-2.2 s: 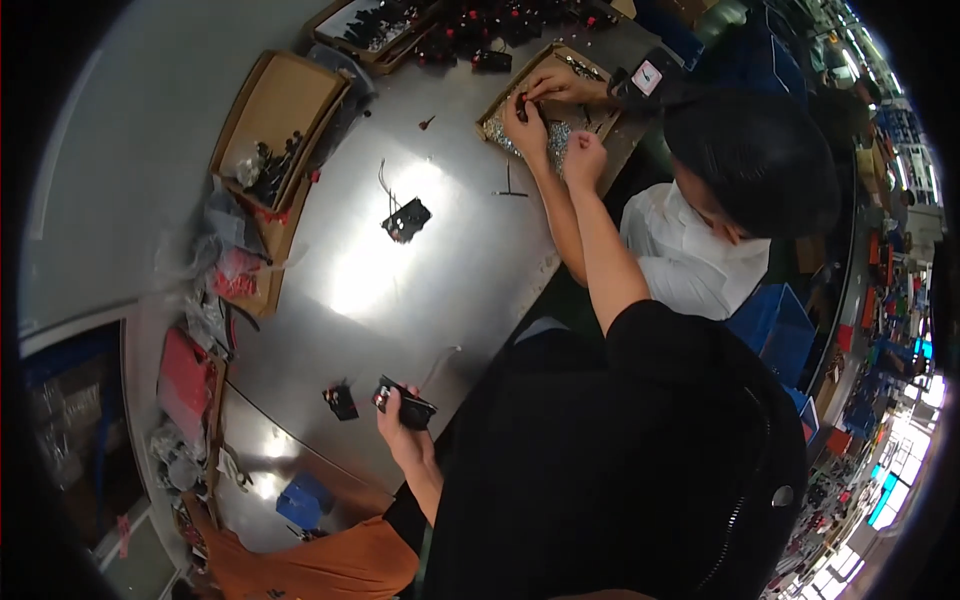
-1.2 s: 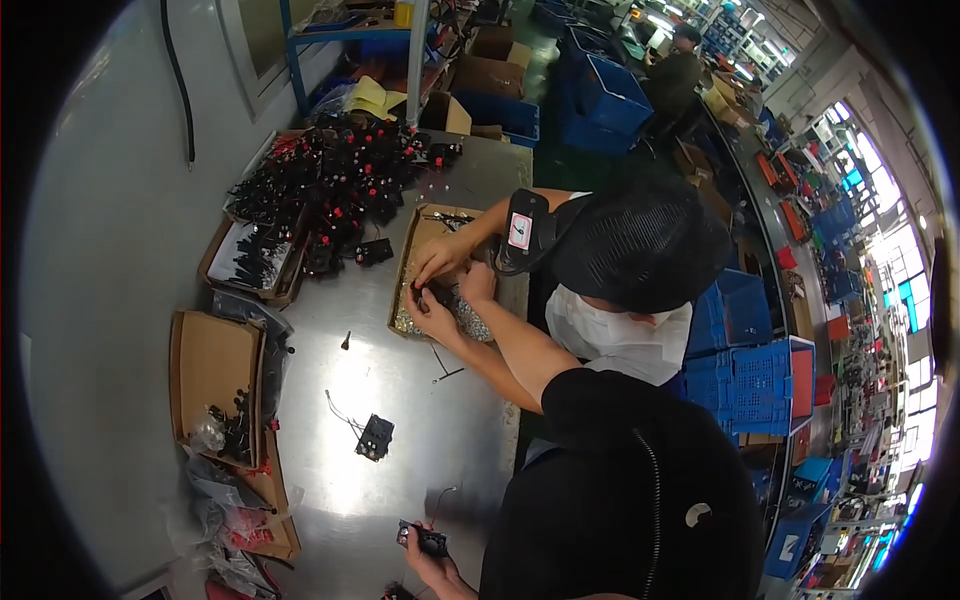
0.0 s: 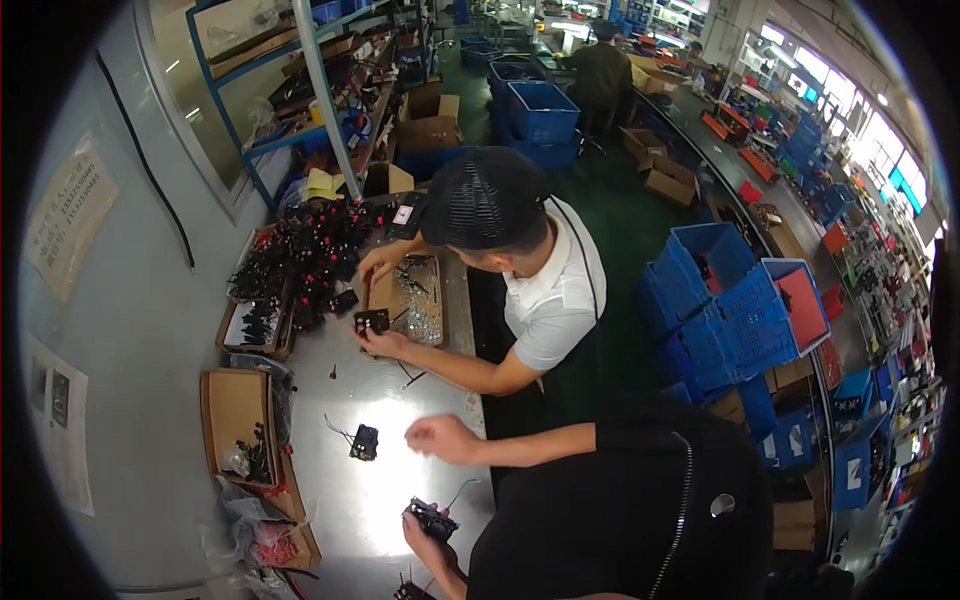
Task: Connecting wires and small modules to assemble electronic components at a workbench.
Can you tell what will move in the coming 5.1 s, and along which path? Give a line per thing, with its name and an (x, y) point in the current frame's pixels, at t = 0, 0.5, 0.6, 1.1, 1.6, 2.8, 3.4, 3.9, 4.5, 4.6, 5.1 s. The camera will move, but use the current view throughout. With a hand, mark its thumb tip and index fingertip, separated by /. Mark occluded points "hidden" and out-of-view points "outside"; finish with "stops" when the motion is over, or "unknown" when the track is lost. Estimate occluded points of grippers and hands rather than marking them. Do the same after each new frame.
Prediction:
black module with red terminal and wires: (432, 520) (460, 505) (461, 503) (485, 495) (523, 489) (628, 460) (564, 478) (462, 510) (424, 528) (424, 521) (415, 493)
left hand: (405, 514)/(419, 505) (441, 484)/(449, 477) (443, 481)/(450, 474) (469, 472)/(477, 471) (517, 467)/(515, 459) (620, 436)/(615, 432) (547, 455)/(546, 447) (441, 499)/(449, 487) (412, 522)/(409, 515) (412, 515)/(409, 508) (404, 485)/(404, 480)
right hand: (413, 443)/(411, 440) (442, 481)/(435, 470) (448, 478)/(442, 466) (484, 474)/(474, 468) (532, 464)/(525, 462) (621, 437)/(619, 434) (559, 453)/(564, 449) (458, 506)/(467, 503) (392, 397)/(397, 395) (382, 382)/(383, 379) (436, 316)/(437, 311)

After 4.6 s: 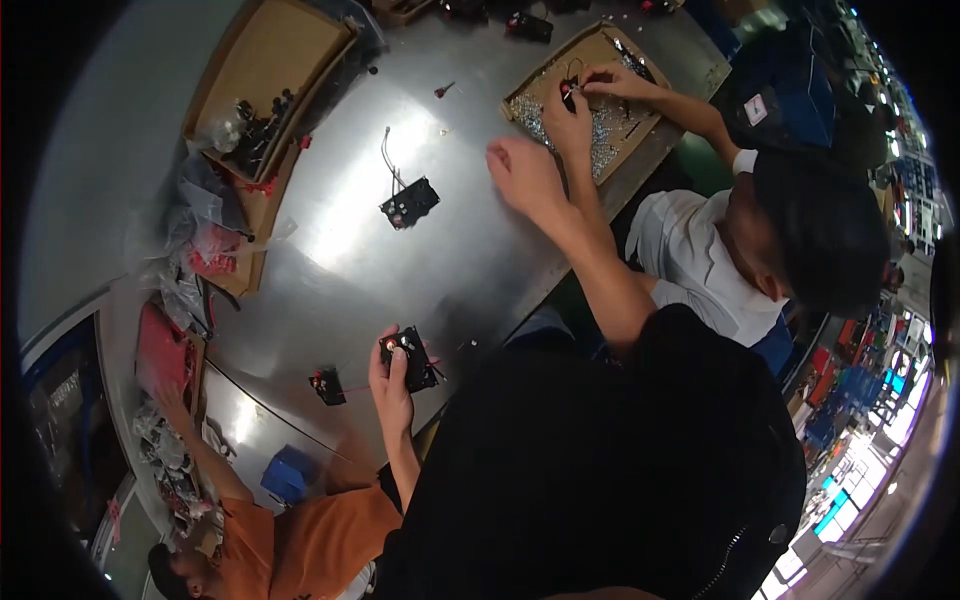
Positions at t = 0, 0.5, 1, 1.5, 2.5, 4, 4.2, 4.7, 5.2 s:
black module with red terminal and wires: (408, 358) (425, 327) (434, 351) (444, 375) (446, 427) (460, 383) (477, 366) (483, 396) (451, 386)
left hand: (401, 346)/(399, 324) (421, 312)/(421, 292) unknown
right hand: (493, 155)/(496, 150) (603, 137)/(608, 132) (592, 133)/(592, 137) (598, 179)/(599, 171) (463, 423)/(459, 416) (485, 403)/(489, 393) (500, 390)/(504, 379) (512, 414)/(510, 395) (477, 401)/(475, 388)

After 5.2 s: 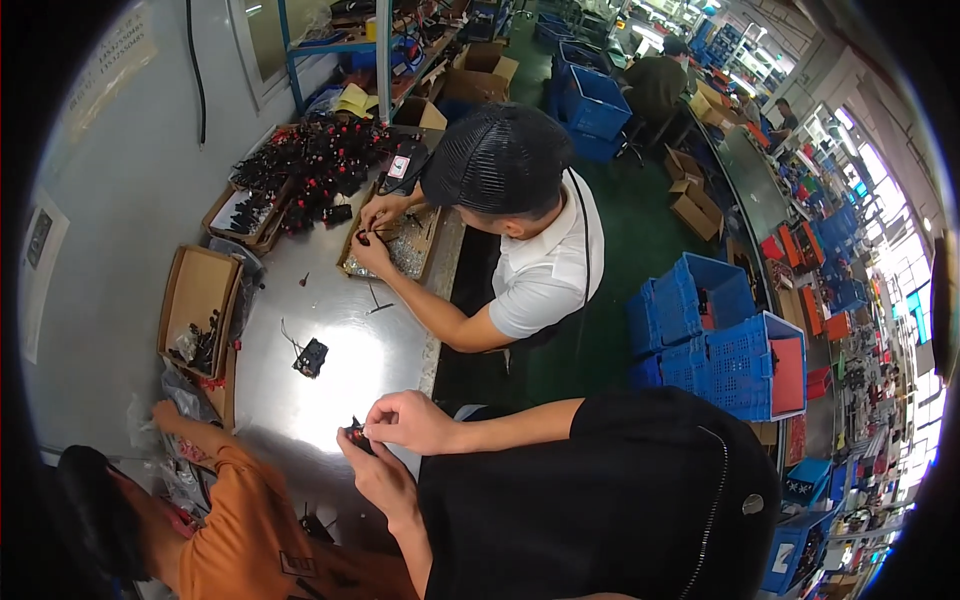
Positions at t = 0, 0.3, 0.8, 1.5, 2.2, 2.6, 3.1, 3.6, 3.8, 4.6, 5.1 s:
black module with red terminal and wires: (360, 436) (367, 444) (371, 454) (364, 467) (333, 469) (334, 464) (335, 480) (349, 507) (353, 518) (361, 534) (348, 528)
left hand: (374, 439)/(343, 427) (382, 447)/(349, 434) (384, 450)/(351, 438) (386, 462)/(354, 449) (366, 455)/(323, 452) (366, 451)/(325, 445) (369, 461)/(327, 456) (377, 484)/(336, 481) (382, 493)/(340, 489) (388, 506)/(345, 507) (379, 504)/(336, 504)
right hand: (374, 432)/(375, 428) (385, 445)/(388, 438) (380, 445)/(383, 439) (389, 460)/(391, 452) (356, 448)/(353, 442) (357, 441)/(351, 432) (358, 455)/(355, 449) (365, 476)/(355, 473) (372, 486)/(360, 482) (382, 502)/(366, 497) (376, 501)/(357, 494)

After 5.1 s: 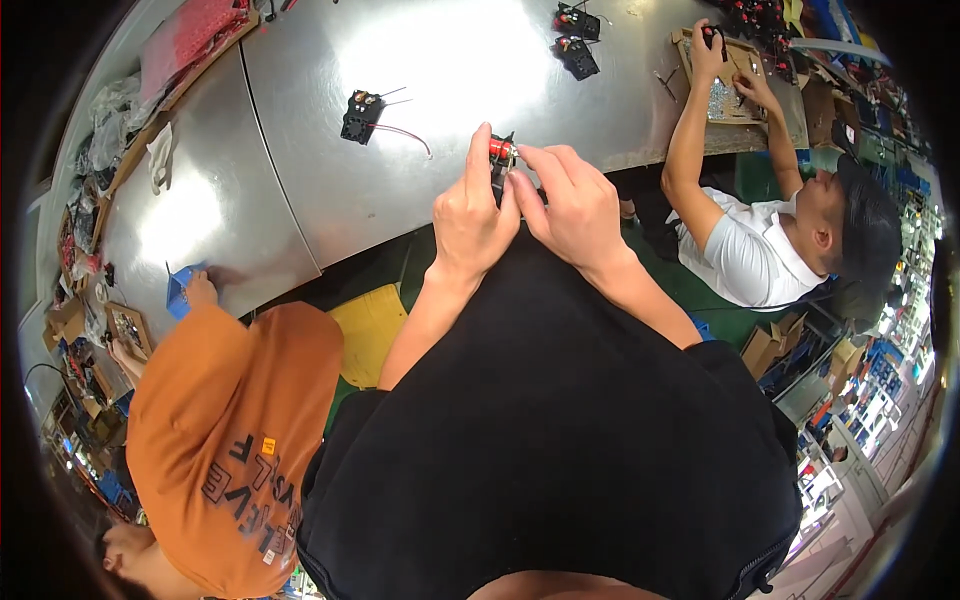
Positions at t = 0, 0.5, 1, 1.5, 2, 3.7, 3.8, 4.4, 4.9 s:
black module with red terminal and wires: (501, 162) (466, 191) (385, 144) stops
black module with red terminal and wires: hidden hidden hidden hidden hidden (503, 164) (494, 175) (474, 191) (518, 182)
black module with red terminal and wires: hidden hidden hidden hidden hidden (514, 114) (508, 127) (480, 129) (459, 132)
left hand: (512, 175)/(485, 123) (476, 181)/(461, 170) (378, 172)/(338, 169) (466, 158)/(417, 135) (454, 181)/(407, 162) (456, 114)/(474, 117) (458, 123)/(471, 121) (449, 154)/(462, 161) (438, 133)/(448, 131)
right hand: (527, 172)/(531, 147) (525, 179)/(535, 158) (564, 185)/(572, 169) outside outside/(720, 2) (530, 181)/(527, 148) (518, 183)/(515, 155) (488, 198)/(478, 172) (535, 191)/(538, 170)

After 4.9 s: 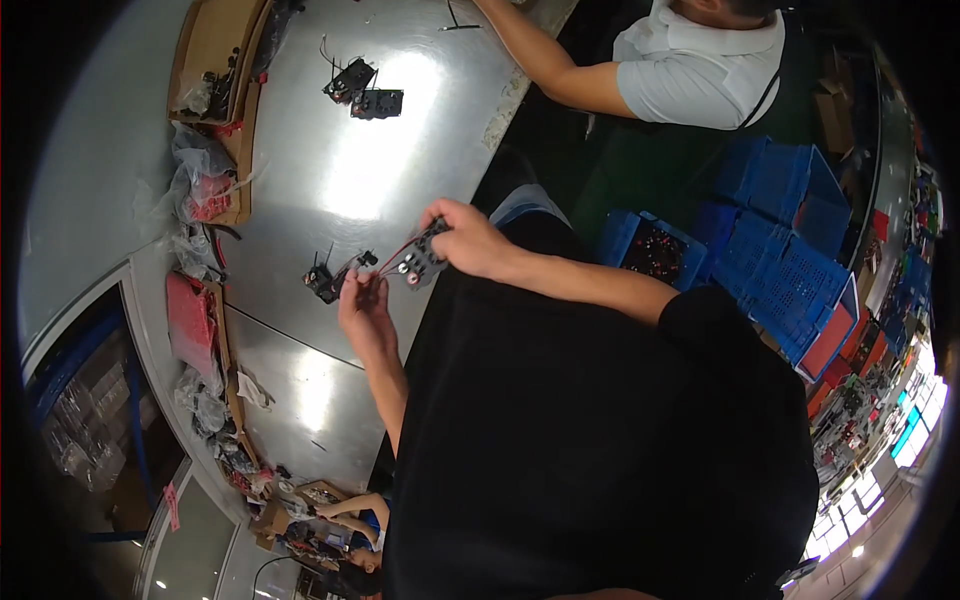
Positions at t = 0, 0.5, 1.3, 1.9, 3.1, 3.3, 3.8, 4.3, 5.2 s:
black module with red terminal and wires: (422, 255) (463, 183) (376, 11) hidden hidden hidden hidden hidden hidden
black module with red terminal and wires: (363, 262) (319, 245) (359, 265) (377, 225) (375, 196) (359, 212) (370, 208) (339, 214) (344, 255)
left hand: (350, 280)/(357, 268) (333, 266)/(349, 261) (355, 273)/(353, 282) (368, 230)/(364, 234) (373, 197)/(376, 194) (354, 210)/(349, 209) (361, 212)/(363, 209) (348, 230)/(341, 192) (352, 248)/(325, 224)
right hand: (439, 246)/(428, 230) (494, 183)/(471, 147) outside/(386, 1) (372, 199)/(373, 198) (393, 178)/(372, 157) (472, 30)/(470, 27) outside outside (388, 233)/(385, 232)

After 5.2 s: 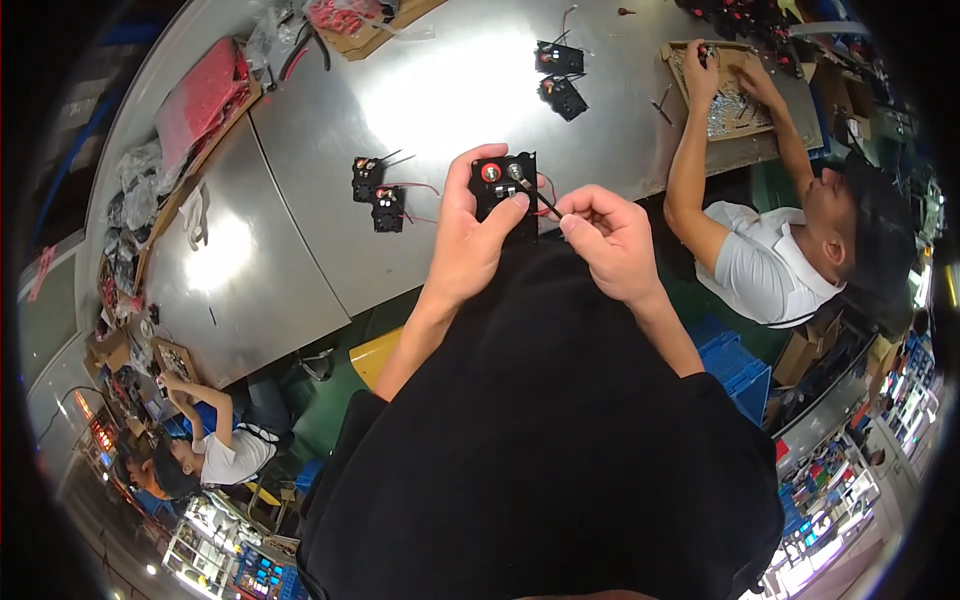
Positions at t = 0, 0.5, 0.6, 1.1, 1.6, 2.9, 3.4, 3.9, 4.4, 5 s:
black module with red terminal and wires: (504, 192) (508, 183) (506, 182) (531, 162) (525, 154) (556, 181) (566, 192) (554, 198) (544, 204) (560, 221)
short black wire: (543, 201) (538, 198) (533, 199) (549, 184) (545, 173) hidden hidden hidden hidden hidden
left hand: (525, 197)/(509, 150) (536, 181)/(514, 146) (530, 175)/(509, 144) (545, 146)/(530, 128) (535, 136)/(516, 124) (581, 188)/(556, 147) (589, 201)/(566, 155) unknown
right hand: (567, 218)/(560, 212) (554, 213)/(550, 212) (547, 216)/(543, 217) (729, 121)/(726, 123) (712, 121)/(712, 127) (596, 189)/(592, 183) (599, 195)/(596, 189) (596, 197)/(601, 192) (584, 193)/(583, 187) (598, 234)/(594, 224)

